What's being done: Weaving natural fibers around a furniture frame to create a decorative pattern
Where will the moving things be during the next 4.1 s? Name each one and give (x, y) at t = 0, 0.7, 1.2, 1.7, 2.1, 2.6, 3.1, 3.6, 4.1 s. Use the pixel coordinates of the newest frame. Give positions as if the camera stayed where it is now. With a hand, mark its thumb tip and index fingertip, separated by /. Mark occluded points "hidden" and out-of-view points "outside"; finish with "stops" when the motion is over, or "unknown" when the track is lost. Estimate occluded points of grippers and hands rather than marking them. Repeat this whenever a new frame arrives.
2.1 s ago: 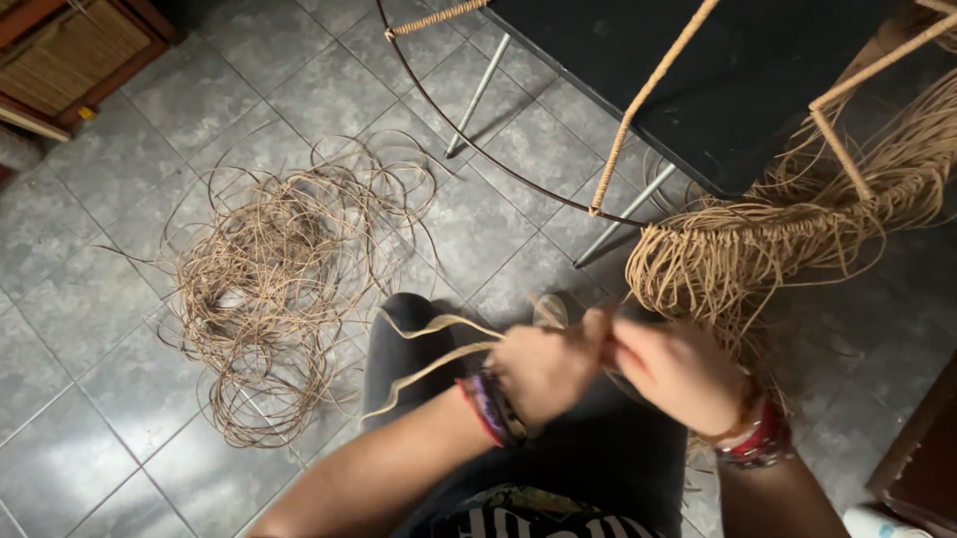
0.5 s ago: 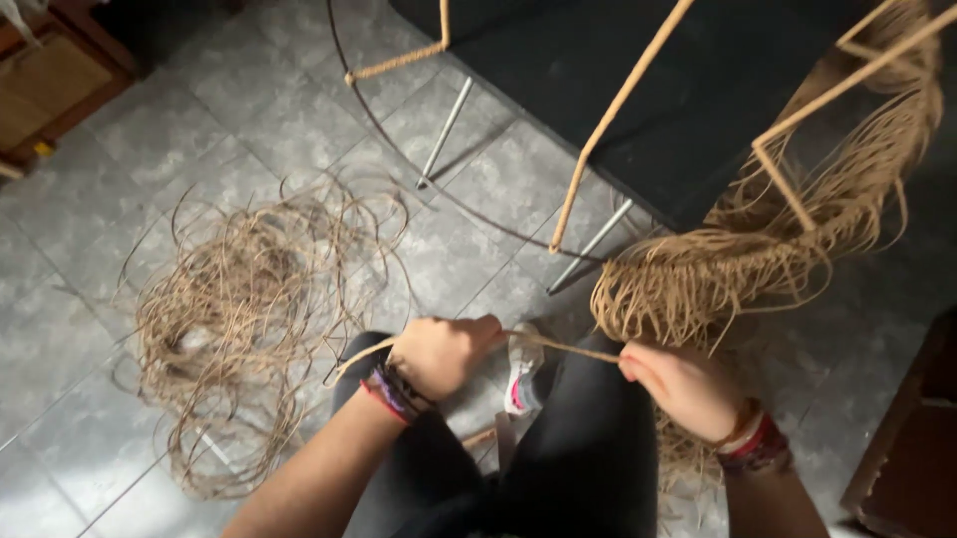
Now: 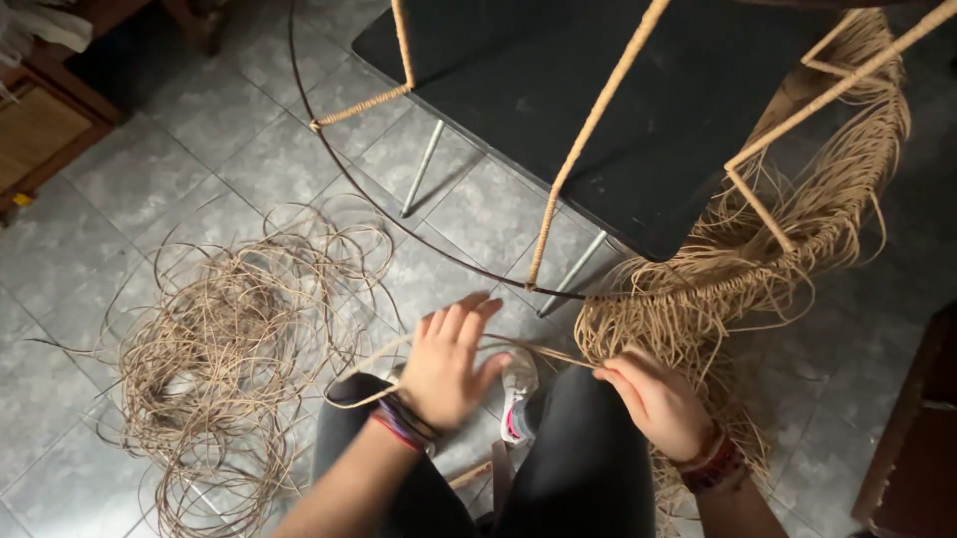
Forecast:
tan fiber strand: (493, 341) (512, 275) (548, 304) (521, 270) (511, 250) (544, 302) (551, 321) (549, 321) (553, 333)
left hand: (508, 357)/(494, 315) (548, 361)/(569, 327) (546, 323)/(550, 313) (576, 324)/(566, 315) (557, 330)/(554, 316) (531, 370)/(545, 398) (541, 435)/(551, 425) (581, 393)/(588, 398) (588, 376)/(594, 370)
right hand: (609, 372)/(604, 375) (605, 301)/(604, 289) (561, 311)/(563, 288) (574, 355)/(580, 356) (577, 345)/(572, 340) (561, 342)/(559, 337) (569, 325)/(562, 333) (564, 333)/(562, 334) (563, 333)/(557, 341)

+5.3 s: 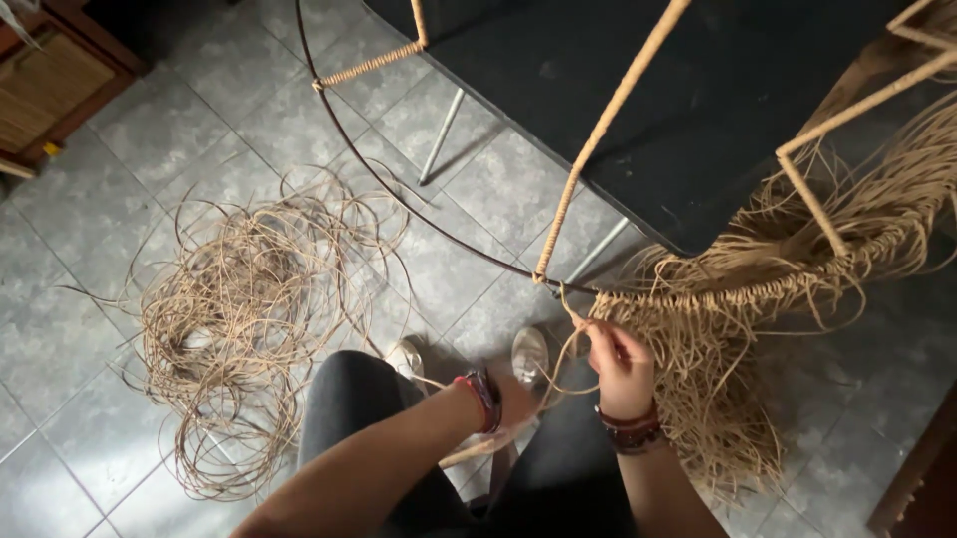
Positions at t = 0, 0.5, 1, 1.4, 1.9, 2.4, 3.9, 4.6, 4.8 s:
tan fiber strand: (559, 366) (540, 322) (539, 290) (531, 295) (546, 328) (569, 288) hidden hidden hidden
tan fiber strand: hidden hidden hidden hidden hidden hidden hidden (285, 333) (217, 319)
left hand: (516, 387)/(533, 390) (576, 292)/(564, 286) (572, 219)/(563, 223) (564, 222)/(555, 227) (537, 358)/(556, 360) (554, 314)/(573, 286) (335, 322)/(331, 319) (236, 328)/(245, 316) (265, 327)/(283, 328)
right hand: (589, 323)/(580, 319) (594, 332)/(581, 327) (585, 344)/(579, 350) (575, 354)/(571, 362) (559, 361)/(574, 366) (589, 290)/(598, 282) (363, 302)/(359, 290) (345, 324)/(357, 340) (327, 320)/(332, 317)

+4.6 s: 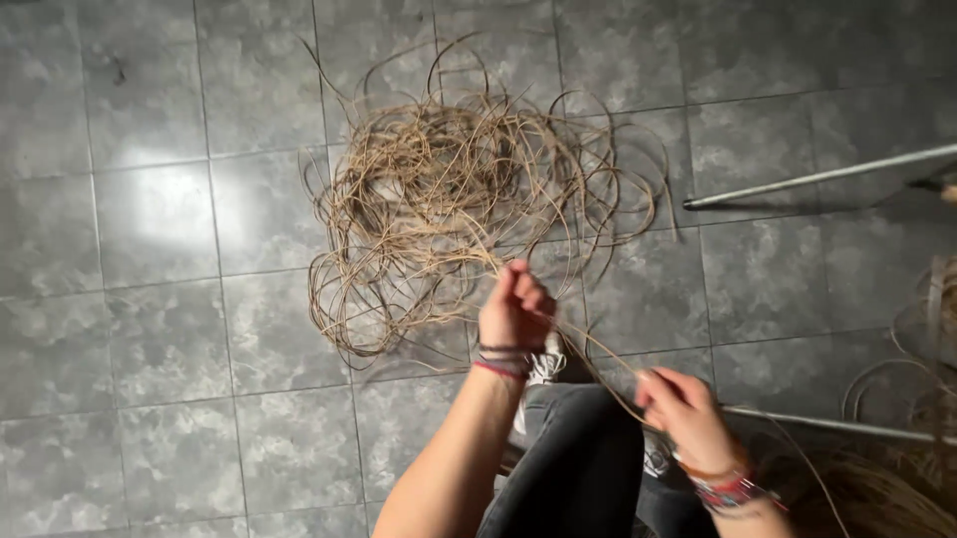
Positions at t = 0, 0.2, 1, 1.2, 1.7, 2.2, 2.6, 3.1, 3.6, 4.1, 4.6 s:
tan fiber strand: (561, 323) (518, 263) (674, 367) (669, 373) (753, 437) (720, 473) (850, 516) outside outside outside outside
left hand: (508, 270)/(526, 266) (564, 314)/(576, 326) (701, 418)/(712, 447) (737, 498)/(726, 487) (752, 502)/(745, 511) (706, 393)/(719, 420) outside outside outside outside outside
right hand: (637, 373)/(641, 401) (664, 387)/(648, 369) (714, 469)/(718, 409) (698, 398)/(671, 387) (776, 449)/(727, 425) (755, 489)/(725, 498) outside/(827, 537) outside outside outside outside

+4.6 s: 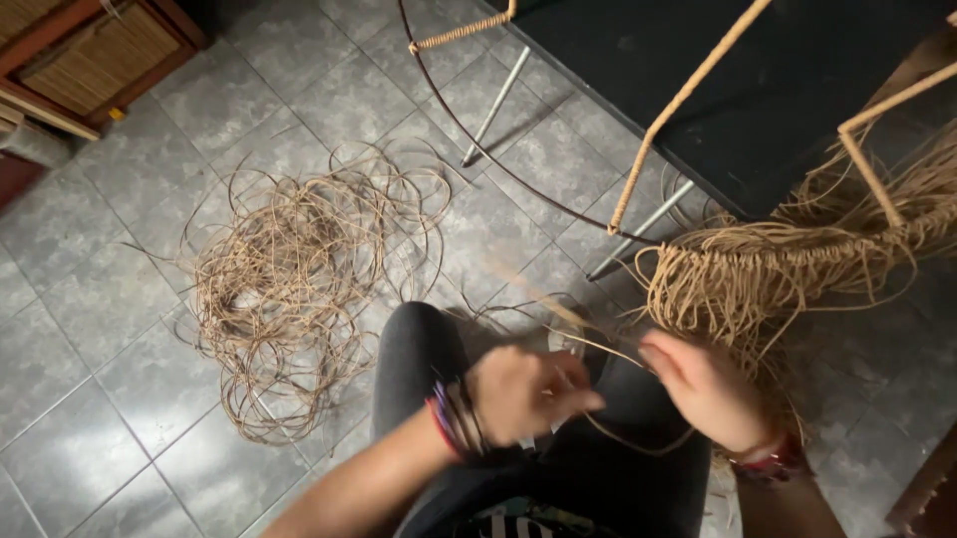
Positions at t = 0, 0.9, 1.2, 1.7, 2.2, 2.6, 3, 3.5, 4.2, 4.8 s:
tan fiber strand: (606, 351) (570, 317) (523, 297) (533, 320) (565, 318) (549, 292) (585, 316) (568, 230) (576, 182) (598, 169)
left hand: (599, 396)/(578, 371) (593, 364)/(589, 356) (482, 323)/(467, 297) (495, 324)/(491, 328) (553, 328)/(553, 322) (529, 289)/(514, 291) (590, 285)/(581, 247) (612, 275)/(625, 235) (643, 274)/(643, 273) (648, 261)/(641, 256)
right hand: (643, 357)/(637, 362) (648, 366)/(645, 372) (690, 367)/(690, 373) (677, 357)/(675, 371) (666, 353)/(653, 340) (685, 335)/(679, 333) (690, 306)/(681, 304) (644, 234)/(642, 237) (632, 308)/(639, 299) (649, 275)/(650, 272)

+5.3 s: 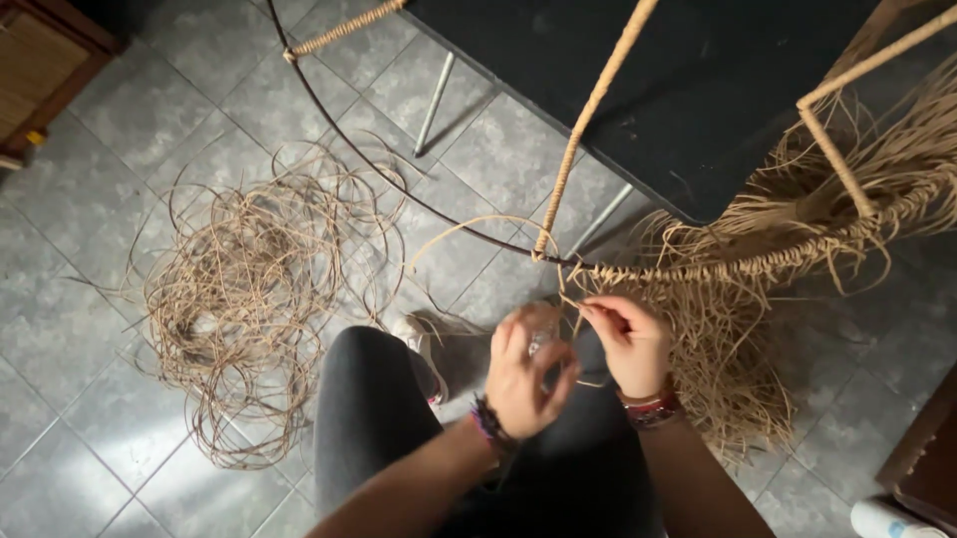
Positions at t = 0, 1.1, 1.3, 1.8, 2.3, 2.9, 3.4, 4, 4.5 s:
tan fiber strand: (553, 254) (554, 259) (563, 296) (557, 302) (556, 298) (569, 316) (559, 307) (560, 298) (566, 307)
left hand: (577, 357)/(566, 354) (575, 309)/(574, 326) (587, 384)/(581, 392) (574, 424)/(565, 429) (561, 420)/(554, 418) (577, 409)/(548, 419) (556, 383)/(554, 373) (533, 239)/(541, 282) (531, 173)/(531, 206)
right hand: (580, 306)/(584, 302) (585, 306)/(584, 304) (584, 301)/(581, 299) (581, 304)/(583, 309) (574, 323)/(576, 313) (584, 314)/(580, 308) (571, 321)/(573, 302) (586, 311)/(579, 310) (586, 340)/(577, 345)

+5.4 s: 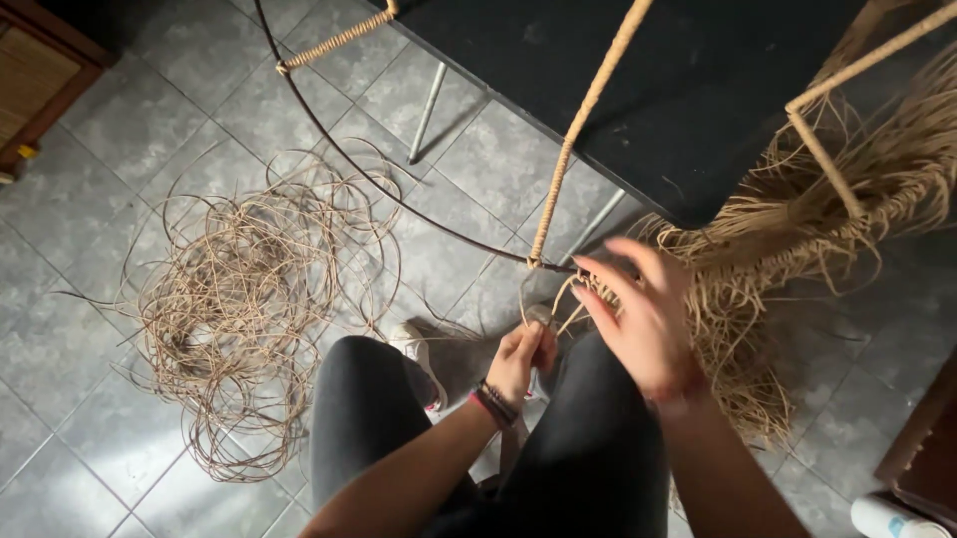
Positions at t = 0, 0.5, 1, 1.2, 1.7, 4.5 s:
tan fiber strand: (556, 306) (535, 271) hidden hidden hidden hidden
left hand: (539, 320)/(547, 348) (513, 252)/(521, 260) (544, 326)/(536, 326) (376, 299)/(386, 295) (359, 303)/(358, 301) (128, 369)/(135, 359)
right hand: (579, 290)/(581, 266) (600, 279)/(604, 277) (461, 339)/(456, 323) (348, 331)/(333, 313) (366, 296)/(362, 280) (363, 353)/(379, 378)

